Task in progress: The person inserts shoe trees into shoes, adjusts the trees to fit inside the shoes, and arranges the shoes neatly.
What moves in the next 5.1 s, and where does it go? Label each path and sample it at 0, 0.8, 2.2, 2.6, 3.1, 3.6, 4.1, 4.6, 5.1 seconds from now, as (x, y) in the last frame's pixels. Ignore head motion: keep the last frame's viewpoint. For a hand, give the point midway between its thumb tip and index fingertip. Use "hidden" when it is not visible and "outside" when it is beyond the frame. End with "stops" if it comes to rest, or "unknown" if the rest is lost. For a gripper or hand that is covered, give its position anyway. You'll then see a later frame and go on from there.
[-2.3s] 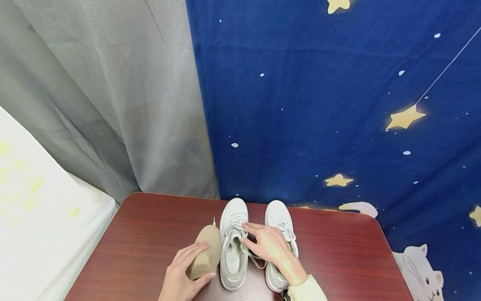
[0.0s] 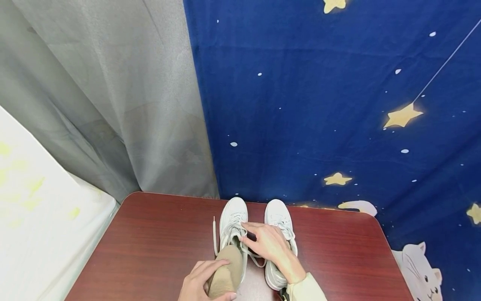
tan cardboard shoe tree: (227, 273) (232, 274) (236, 269) (236, 268) (236, 268) (237, 265) (237, 265) stops
left hand: (228, 280) (236, 281) (239, 275) (238, 273) (238, 272) (238, 268) stops

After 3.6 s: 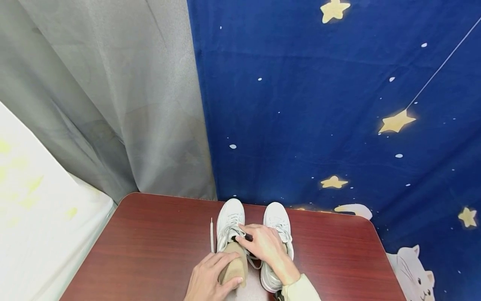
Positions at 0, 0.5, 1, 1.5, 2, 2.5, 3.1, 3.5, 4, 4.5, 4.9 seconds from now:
tan cardboard shoe tree: (234, 266) (234, 265) (234, 263) (235, 262) (235, 260) (235, 258) (235, 257) (235, 255) stops
left hand: (235, 269) (236, 268) (236, 264) (234, 266) (233, 265) (233, 262) (232, 259) (232, 258) (231, 255) stops

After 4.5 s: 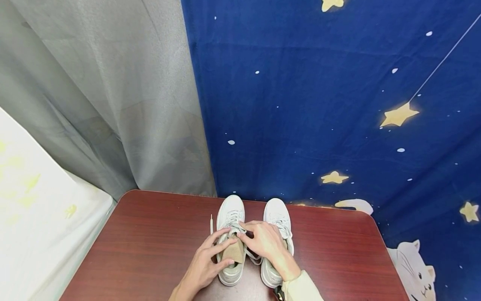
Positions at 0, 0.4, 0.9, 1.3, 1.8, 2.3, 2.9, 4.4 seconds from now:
left hand: (230, 253) (230, 251) (225, 249) (226, 247) (225, 246) (225, 244) (225, 244) (229, 246)

